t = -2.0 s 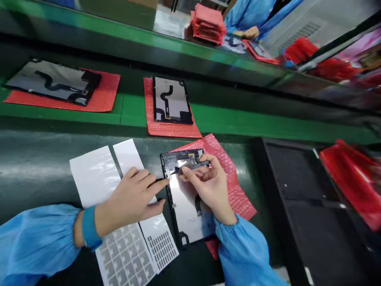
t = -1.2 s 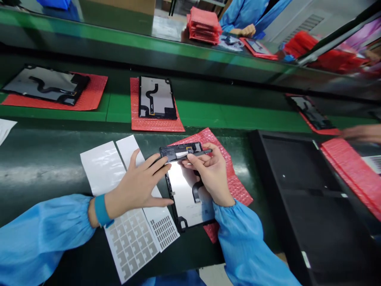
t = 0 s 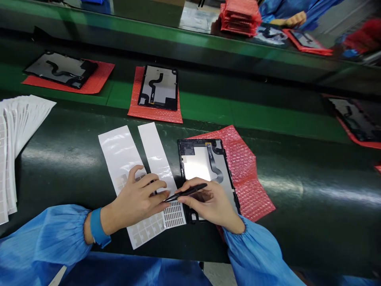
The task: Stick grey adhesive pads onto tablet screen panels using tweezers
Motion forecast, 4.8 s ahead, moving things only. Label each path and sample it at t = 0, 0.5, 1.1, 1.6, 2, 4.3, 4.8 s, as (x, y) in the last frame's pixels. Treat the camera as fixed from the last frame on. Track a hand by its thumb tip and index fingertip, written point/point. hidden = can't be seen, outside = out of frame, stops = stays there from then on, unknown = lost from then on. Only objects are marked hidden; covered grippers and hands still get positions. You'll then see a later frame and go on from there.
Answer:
black tweezers: (187, 191) (214, 150) (208, 149) (207, 150) (205, 151) hidden hidden
tablet screen panel: (206, 178) (206, 178) (207, 177) (207, 178) (206, 178) hidden (196, 89)
red bubble-wrap pouch: (240, 168) (240, 168) (240, 168) (240, 168) (240, 168) hidden (157, 90)
tablet screen panel: (159, 87) (159, 87) (159, 87) (159, 87) (159, 87) (159, 87) (68, 73)
red bubble-wrap pouch: (155, 114) (155, 114) (155, 114) (155, 114) (155, 114) (155, 114) (77, 103)
left hand: (169, 202)/(166, 194) (178, 189)/(177, 187) (184, 174)/(184, 162) (183, 177)/(181, 174) (185, 177)/(185, 171) (201, 185)/(189, 167) (71, 80)/(43, 86)
right hand: (176, 199)/(180, 192) (207, 157)/(217, 144) (200, 152)/(211, 145) (198, 153)/(210, 146) (197, 153)/(207, 146) unknown

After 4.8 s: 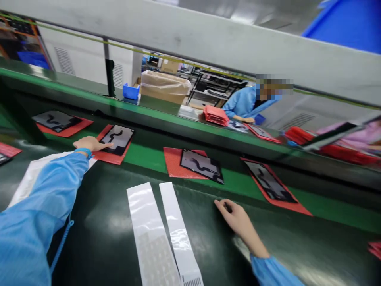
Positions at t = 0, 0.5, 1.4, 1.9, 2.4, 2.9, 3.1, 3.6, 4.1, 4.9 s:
black tweezers: hidden hidden (215, 219) (169, 227) (168, 228) (168, 227) (168, 227) (168, 226) (166, 227) (223, 224)
tablet screen panel: (117, 139) (132, 128) (227, 261) (219, 243) (219, 243) (219, 243) (219, 243) (219, 243) (219, 243) (231, 260)
red bubble-wrap pouch: (110, 155) (121, 148) (205, 201) stops
left hand: (116, 143)/(96, 143) (144, 137)/(137, 139) (151, 238)/(147, 224) (152, 236)/(148, 231) (152, 236)/(147, 230) (152, 236)/(146, 230) (151, 236)/(147, 231) (152, 236)/(146, 231) (152, 238)/(147, 227) (202, 248)/(207, 242)
right hand: (213, 200)/(221, 211) (226, 203)/(228, 208) (228, 203)/(205, 214) (162, 233)/(162, 226) (162, 233)/(161, 227) (162, 232)/(161, 227) (162, 232)/(161, 227) (161, 231)/(162, 227) (158, 232)/(159, 229) (221, 224)/(225, 210)

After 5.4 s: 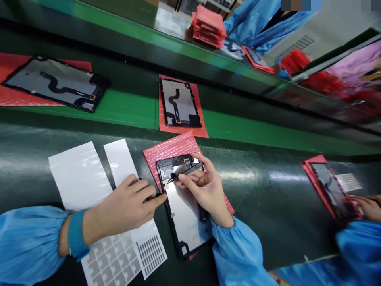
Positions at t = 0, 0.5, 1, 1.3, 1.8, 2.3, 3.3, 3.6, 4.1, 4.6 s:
black tweezers: (187, 172) (186, 171) (186, 171) (185, 171) (185, 171) (184, 217) (160, 224) (165, 221) (186, 174) (185, 175)
narrow sheet of grey adhesive strips: (134, 208) (134, 208) (134, 208) (134, 208) (134, 208) (134, 208) (131, 197) (137, 202) (137, 206) (137, 206)
left hand: (157, 205)/(165, 195) (157, 204)/(164, 194) (157, 204)/(163, 193) (158, 213)/(162, 191) (162, 224)/(166, 186) (150, 253)/(141, 222) (140, 234)/(137, 224) (143, 243)/(138, 225) (164, 211)/(166, 201) (167, 210)/(169, 201)
right hand: (180, 175)/(191, 155) (179, 175)/(190, 155) (179, 174)/(190, 155) (179, 174)/(190, 154) (180, 173)/(190, 155) (171, 227)/(172, 215) (150, 234)/(154, 224) (160, 228)/(164, 218) (180, 181)/(189, 170) (180, 179)/(190, 171)

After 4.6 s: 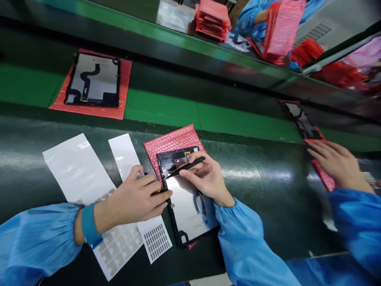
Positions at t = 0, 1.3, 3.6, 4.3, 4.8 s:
black tweezers: (186, 167) (185, 167) (224, 169) (253, 223) (253, 202)
tablet screen panel: (94, 79) (94, 79) outside (36, 35) (210, 204)
red bubble-wrap pouch: (88, 110) (88, 110) (23, 100) outside (180, 148)
left hand: (168, 200)/(170, 192) (169, 206)/(166, 181) (4, 74)/outside outside/(1, 14) (132, 193)/(131, 159)
right hand: (180, 171)/(191, 164) (179, 171)/(188, 164) (212, 151)/(207, 157) (200, 186)/(205, 171) (222, 191)/(230, 203)

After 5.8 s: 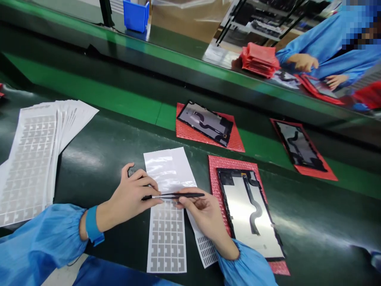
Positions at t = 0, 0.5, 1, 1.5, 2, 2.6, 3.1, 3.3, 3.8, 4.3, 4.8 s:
black tweezers: (180, 195) (181, 196) (180, 195) (213, 188) (253, 186) (253, 186) (252, 186) (251, 186) (251, 185) (260, 187) (240, 213)
narrow sheet of grey adhesive strips: (193, 208) (193, 208) (193, 208) (193, 208) (193, 208) (193, 208) (193, 208) (193, 208) (193, 208) (193, 208) (193, 196)
left hand: (161, 199)/(158, 196) (162, 198)/(159, 196) (162, 199)/(159, 193) (165, 203)/(159, 193) (224, 205)/(226, 203) (223, 206)/(228, 202) (225, 202)/(228, 200) (224, 202)/(228, 198) (229, 214)/(230, 193) (230, 218)/(228, 199) (215, 233)/(209, 219)
right hand: (179, 197)/(178, 193) (178, 197)/(178, 194) (177, 197)/(177, 193) (215, 189)/(213, 182) (255, 186)/(254, 173) (252, 186)/(254, 174) (252, 185)/(254, 173) (251, 185)/(253, 173) (251, 185)/(252, 173) (268, 189)/(258, 178) (240, 219)/(233, 210)

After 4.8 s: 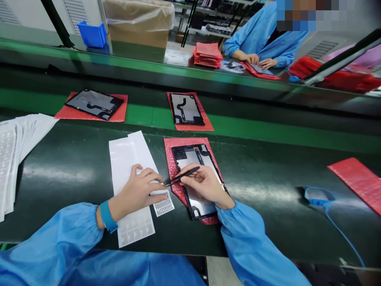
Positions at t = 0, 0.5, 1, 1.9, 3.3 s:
black tweezers: (183, 176) (182, 176) (181, 176) (195, 148) (194, 156)
narrow sheet of grey adhesive strips: (150, 173) (148, 166) (149, 163) (151, 168) (151, 168)
left hand: (168, 198)/(165, 190) (163, 189)/(163, 182) (164, 188)/(163, 182) (171, 179)/(172, 179) (177, 178)/(180, 168)
right hand: (181, 179)/(181, 176) (178, 178)/(178, 177) (176, 178)/(178, 177) (193, 153)/(197, 150) (192, 157)/(196, 155)

